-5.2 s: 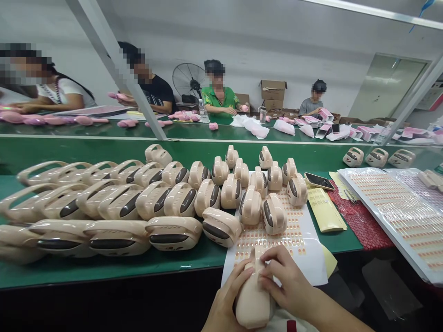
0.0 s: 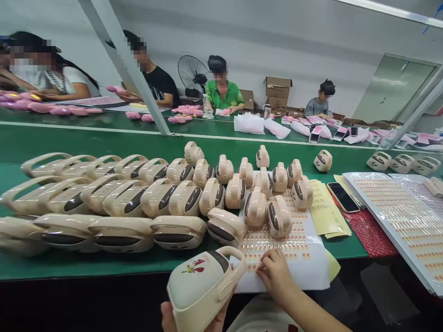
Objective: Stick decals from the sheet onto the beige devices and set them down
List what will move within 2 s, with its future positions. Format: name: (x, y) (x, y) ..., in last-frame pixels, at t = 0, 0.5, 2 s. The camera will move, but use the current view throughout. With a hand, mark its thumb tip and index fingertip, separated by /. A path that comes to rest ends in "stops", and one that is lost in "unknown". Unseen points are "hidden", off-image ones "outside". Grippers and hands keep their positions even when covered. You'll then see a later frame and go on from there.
beige device with handle and flower print: (202, 288) (230, 282) (218, 285)
left hand: (164, 310)/(190, 269) (202, 289)/(221, 267) (201, 303)/(206, 267)
right hand: (259, 268)/(258, 272) (252, 276)/(253, 285) (262, 256)/(263, 257)

